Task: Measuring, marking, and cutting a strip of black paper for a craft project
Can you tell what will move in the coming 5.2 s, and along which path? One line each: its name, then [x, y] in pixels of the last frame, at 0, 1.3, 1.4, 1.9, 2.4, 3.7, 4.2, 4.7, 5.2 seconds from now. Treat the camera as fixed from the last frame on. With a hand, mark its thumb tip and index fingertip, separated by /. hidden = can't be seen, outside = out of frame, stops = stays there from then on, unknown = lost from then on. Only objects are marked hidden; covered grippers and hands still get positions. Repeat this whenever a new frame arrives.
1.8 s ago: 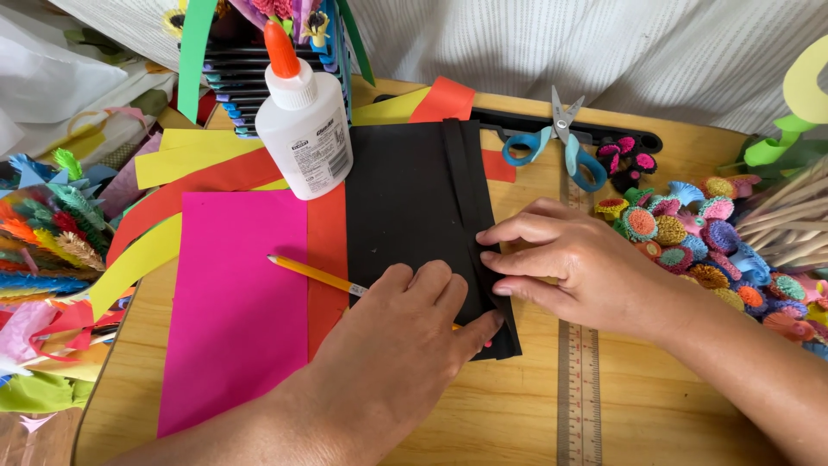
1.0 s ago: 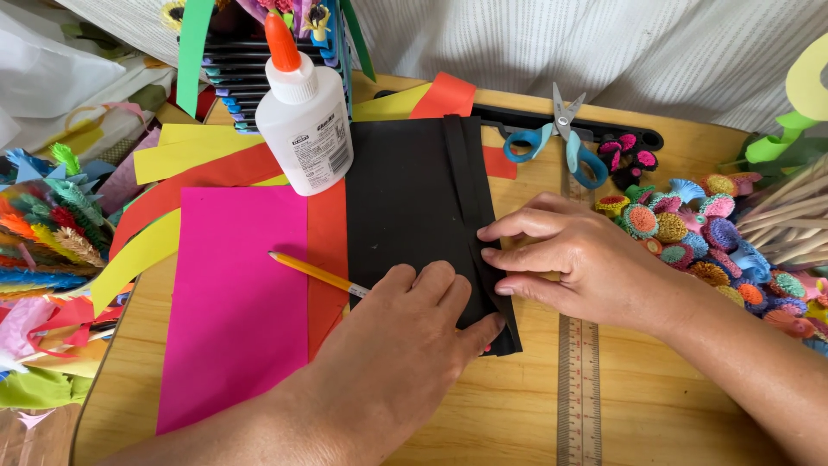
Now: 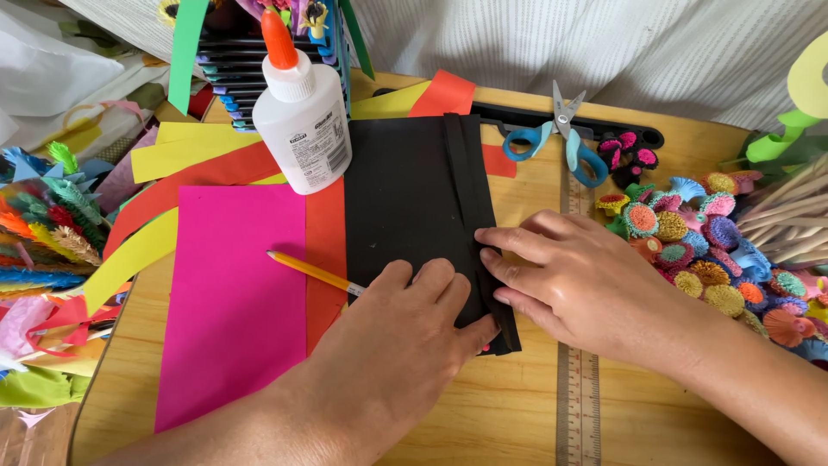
yellow pencil: [356, 287] [356, 287] [356, 287] [356, 287] [356, 287] [356, 287] [356, 287] [356, 287] [335, 285]
left hand: [446, 353]/[483, 324] [452, 291]/[471, 288] [454, 293]/[471, 289] [455, 307]/[471, 289] [459, 306]/[470, 291] [497, 313]/[476, 292] [496, 331]/[477, 291] [500, 341]/[479, 289] [477, 353]/[484, 300]
right hand: [498, 295]/[486, 259] [495, 293]/[485, 267] [494, 293]/[484, 267] [493, 306]/[484, 268] [493, 314]/[485, 264] [500, 326]/[487, 276] [506, 335]/[488, 274] [509, 345]/[484, 270] [505, 310]/[487, 275]

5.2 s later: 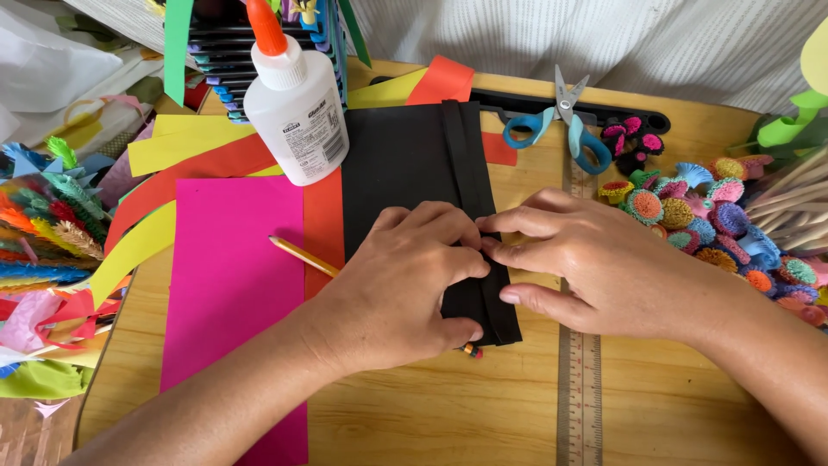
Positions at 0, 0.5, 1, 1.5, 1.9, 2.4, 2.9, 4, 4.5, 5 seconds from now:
yellow pencil: [331, 271] [345, 281] [347, 285] [356, 291] [366, 297] [370, 306] stops
left hand: [475, 338]/[482, 285] [490, 344]/[476, 288] [466, 434]/[487, 328] [464, 443]/[481, 332] [472, 450]/[482, 331] [492, 379]/[493, 350] [493, 380]/[499, 330] [491, 456]/[497, 330] [482, 392]/[501, 340] [499, 454]/[505, 332]
right hand: [503, 295]/[485, 259] [498, 292]/[478, 256] [496, 292]/[482, 253] [489, 285]/[482, 250] [487, 285]/[484, 278] [485, 299]/[482, 275] [488, 294]/[483, 279] [489, 312]/[482, 277] [491, 317]/[482, 277] [490, 310]/[486, 277]

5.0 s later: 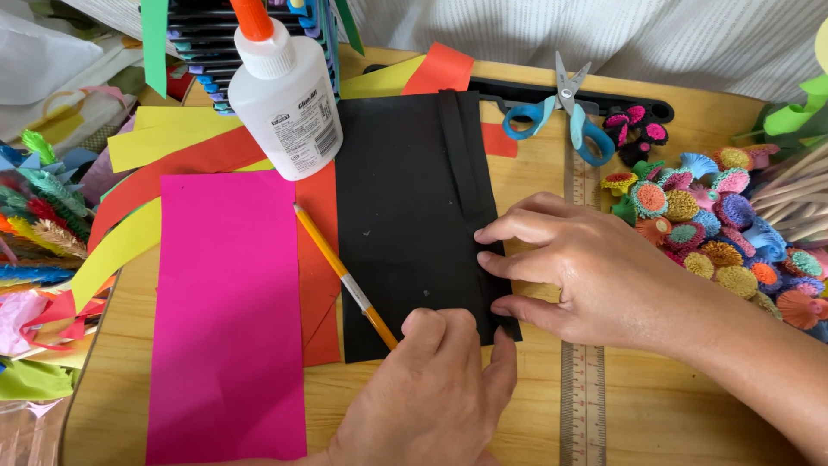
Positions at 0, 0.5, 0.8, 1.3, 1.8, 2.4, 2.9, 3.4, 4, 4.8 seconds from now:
black paper strip: [471, 216] [473, 216] [474, 217] [478, 215] [474, 216] [483, 221] [477, 262] [470, 249] [455, 251] [455, 143]
left hand: [499, 450]/[505, 328] [506, 442]/[508, 334] [506, 435]/[506, 333] [482, 270]/[470, 278] [497, 326]/[477, 286] [446, 224]/[423, 221] [450, 229]/[464, 187] [447, 254]/[451, 235] [435, 263]/[439, 243] [425, 128]/[409, 176]
right hand: [490, 305]/[485, 272] [492, 293]/[495, 292] [488, 305]/[490, 286] [503, 329]/[493, 291] [513, 360]/[500, 295] [495, 286]/[507, 268] [524, 314]/[474, 263] [515, 289]/[487, 252] [514, 278]/[497, 245] [696, 76]/[697, 40]

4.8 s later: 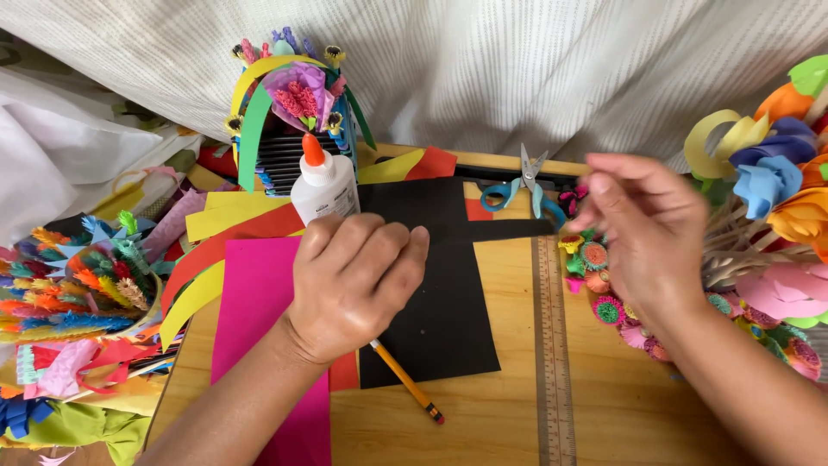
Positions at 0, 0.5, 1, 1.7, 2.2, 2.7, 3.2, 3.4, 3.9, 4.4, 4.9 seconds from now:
black paper strip: [440, 234] [451, 259] [470, 276] [474, 294] [509, 265] [574, 279] [584, 287] [611, 296] [607, 398] [619, 399] [580, 427]
left hand: [422, 225]/[412, 255] [441, 270]/[431, 275] [483, 333]/[467, 247] [469, 302]/[463, 306] [432, 274]/[417, 287] [446, 276]/[431, 285] [476, 301]/[464, 317] [485, 313]/[474, 327] [464, 319]/[447, 333] [445, 273]/[444, 283] [526, 228]/[512, 222]
right hand: [595, 184]/[596, 161] [508, 296]/[455, 251] [517, 269]/[463, 248] [489, 305]/[477, 291] [524, 277]/[522, 259] [504, 284]/[503, 280] [497, 302]/[498, 289] [488, 309]/[489, 302] [481, 324]/[469, 321] [480, 306]/[473, 318] [478, 356]/[460, 349]

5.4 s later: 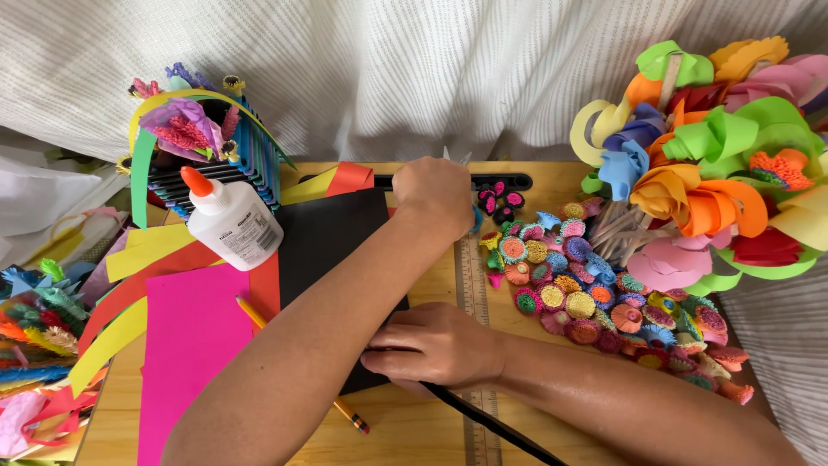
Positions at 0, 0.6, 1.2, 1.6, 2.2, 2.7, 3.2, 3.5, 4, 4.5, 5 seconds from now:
black paper strip: [479, 416] [480, 415] [480, 399] [515, 367] [479, 372] [484, 375] [485, 375] [467, 384] [471, 400] [467, 398] [489, 369]
blue-handled scissors: [466, 192] [449, 218] [362, 219] [323, 233] [328, 235] [332, 237] [334, 237] [347, 246] [454, 210] [464, 175] [346, 210]
left hand: [442, 216]/[446, 212] [442, 221]/[433, 206] [369, 254]/[379, 221] [357, 266]/[359, 238] [360, 264]/[366, 232] [365, 269]/[370, 236] [366, 271]/[371, 238] [381, 282]/[379, 235] [418, 207]/[424, 205] [412, 177]/[426, 167] [375, 235]/[375, 227]
right hand: [373, 360]/[369, 358] [376, 355]/[368, 358] [381, 336]/[371, 340] [400, 306]/[382, 306] [389, 318]/[372, 326] [385, 321]/[368, 326] [386, 319]/[370, 327] [379, 339]/[367, 336] [380, 347]/[369, 347] [382, 348]/[371, 348] [386, 319]/[369, 321]

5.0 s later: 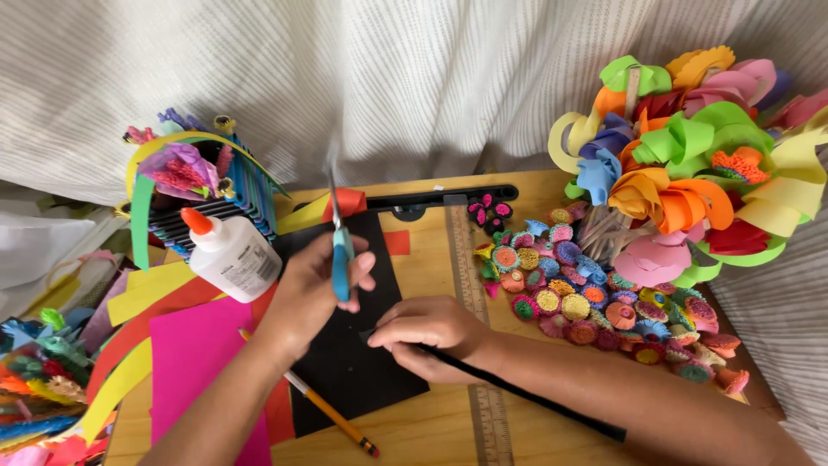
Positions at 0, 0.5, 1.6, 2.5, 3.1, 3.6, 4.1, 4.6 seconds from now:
black paper strip: [492, 379] [521, 324] [535, 291] [523, 264] [510, 258] [503, 255] [510, 255] [500, 251]
blue-handled scissors: [340, 236] [358, 263] [378, 276] [384, 283] [374, 280] [377, 285] [378, 288] [379, 292]
left hand: [370, 258]/[369, 250] [384, 290]/[357, 264] [394, 316]/[377, 272] [398, 321]/[385, 288] [387, 318]/[376, 289] [390, 325]/[377, 298] [388, 327]/[378, 304] [392, 333]/[383, 301]
right hand: [388, 340]/[371, 342] [397, 296]/[387, 297] [410, 265]/[411, 247] [401, 251]/[405, 236] [391, 248]/[397, 236] [393, 251]/[397, 237] [398, 253]/[404, 240] [400, 257]/[406, 241]

